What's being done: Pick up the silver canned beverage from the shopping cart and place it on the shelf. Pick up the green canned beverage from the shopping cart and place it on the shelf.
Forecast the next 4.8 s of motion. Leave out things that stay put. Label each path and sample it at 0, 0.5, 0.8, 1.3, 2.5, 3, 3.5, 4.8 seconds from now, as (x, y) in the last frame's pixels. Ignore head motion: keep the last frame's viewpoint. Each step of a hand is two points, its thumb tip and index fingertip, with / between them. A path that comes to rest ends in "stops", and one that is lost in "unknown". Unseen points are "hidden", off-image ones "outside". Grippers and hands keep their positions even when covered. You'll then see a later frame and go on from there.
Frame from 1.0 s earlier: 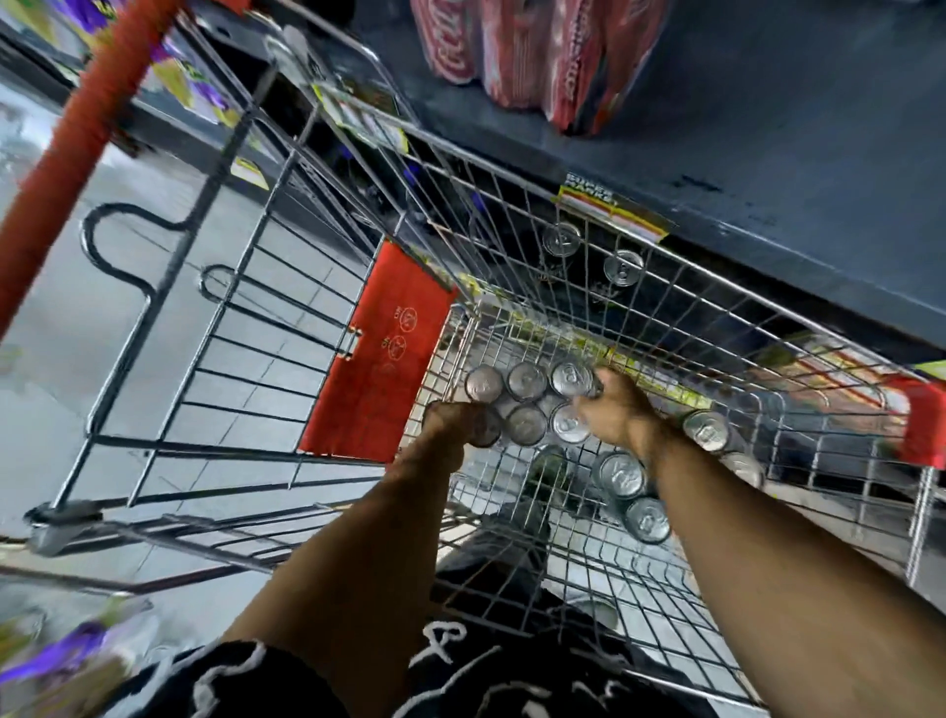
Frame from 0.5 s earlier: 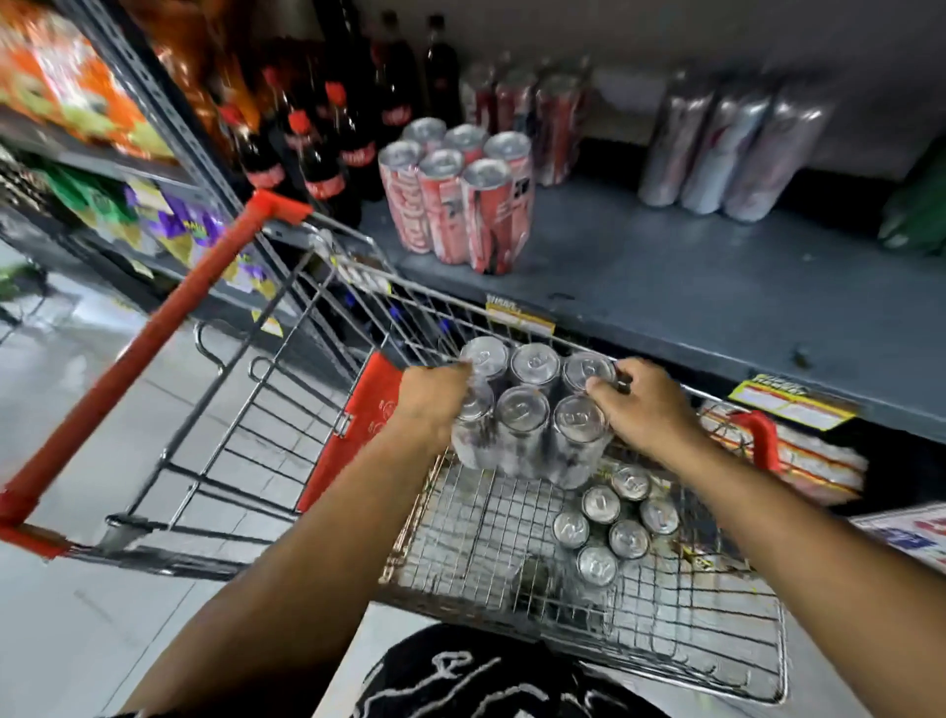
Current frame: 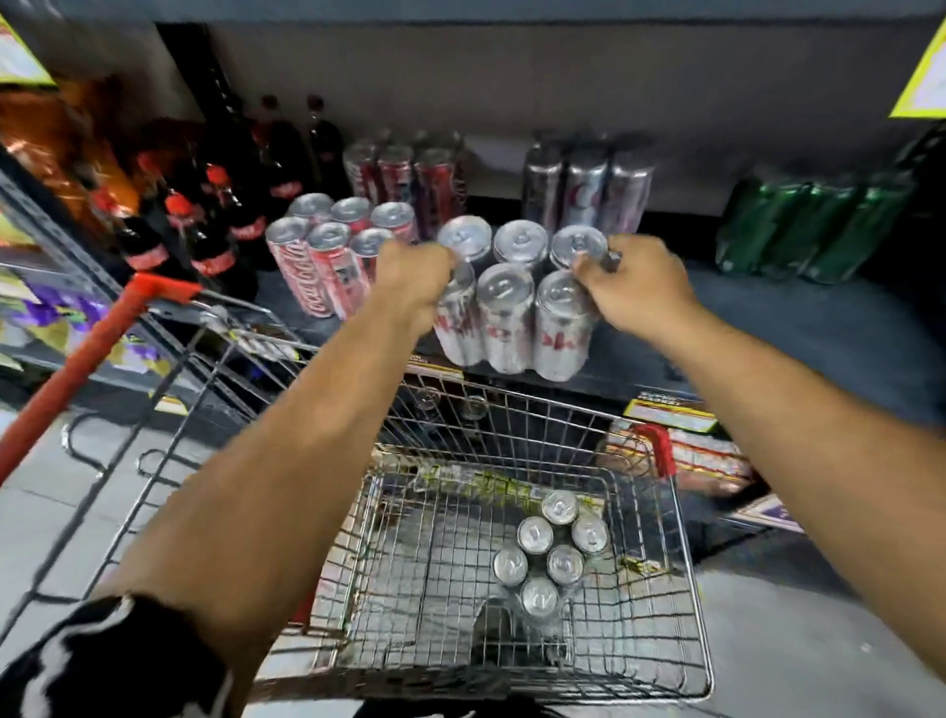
six-pack of silver Diet Coke cans: (514, 298) (518, 274) (510, 273) stops
six-pack of green cans: (548, 555) (548, 555) (548, 555) (549, 555) (719, 326) (720, 309) (747, 313) (818, 321)
left hand: (463, 279)/(453, 262) (453, 246)/(457, 254) (453, 451)/(450, 470) (526, 573)/(512, 585) (688, 272)/(651, 292) (718, 275)/(673, 274) (698, 371)/(678, 357) (757, 380)/(740, 365)
right hand: (577, 253)/(591, 275) (582, 223)/(592, 230) (541, 440)/(535, 425) (571, 520)/(572, 492) (815, 269)/(825, 298) (819, 278)/(839, 265) (798, 370)/(829, 341) (883, 382)/(912, 357)

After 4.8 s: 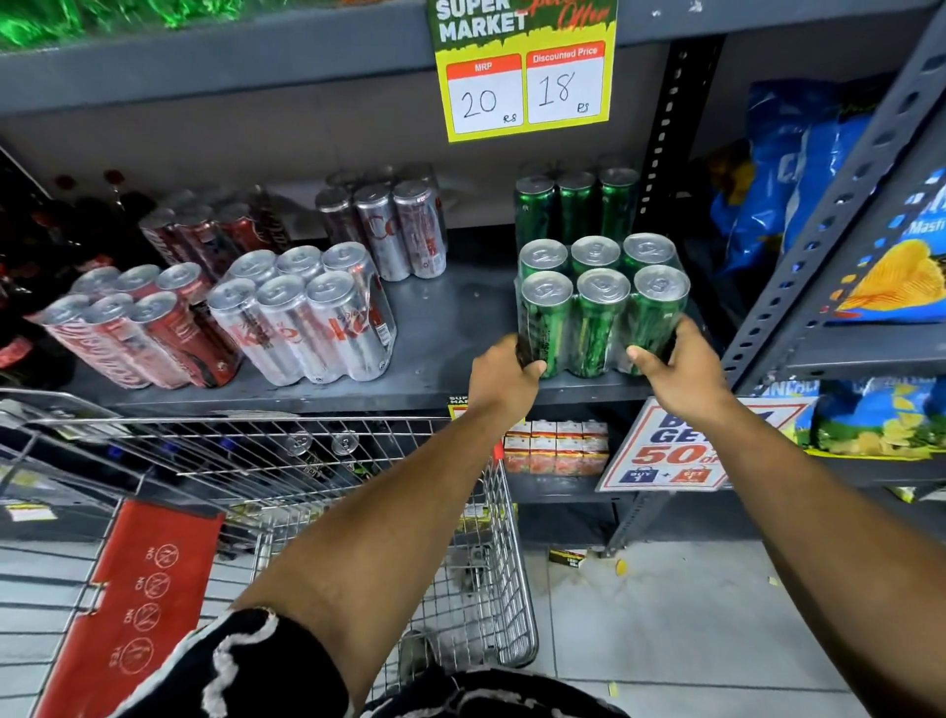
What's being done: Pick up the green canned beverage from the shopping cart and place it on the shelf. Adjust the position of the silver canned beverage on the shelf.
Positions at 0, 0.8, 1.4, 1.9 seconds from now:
six-pack of silver Diet Coke cans: (303, 314) (303, 314) (309, 312) (373, 315)
left hand: (538, 365)/(529, 355) (318, 397)/(286, 375) (281, 371)/(270, 350) (338, 367)/(321, 348)
right hand: (631, 346)/(654, 320) (463, 422)/(470, 379) (348, 361)/(374, 323) (407, 365)/(436, 327)

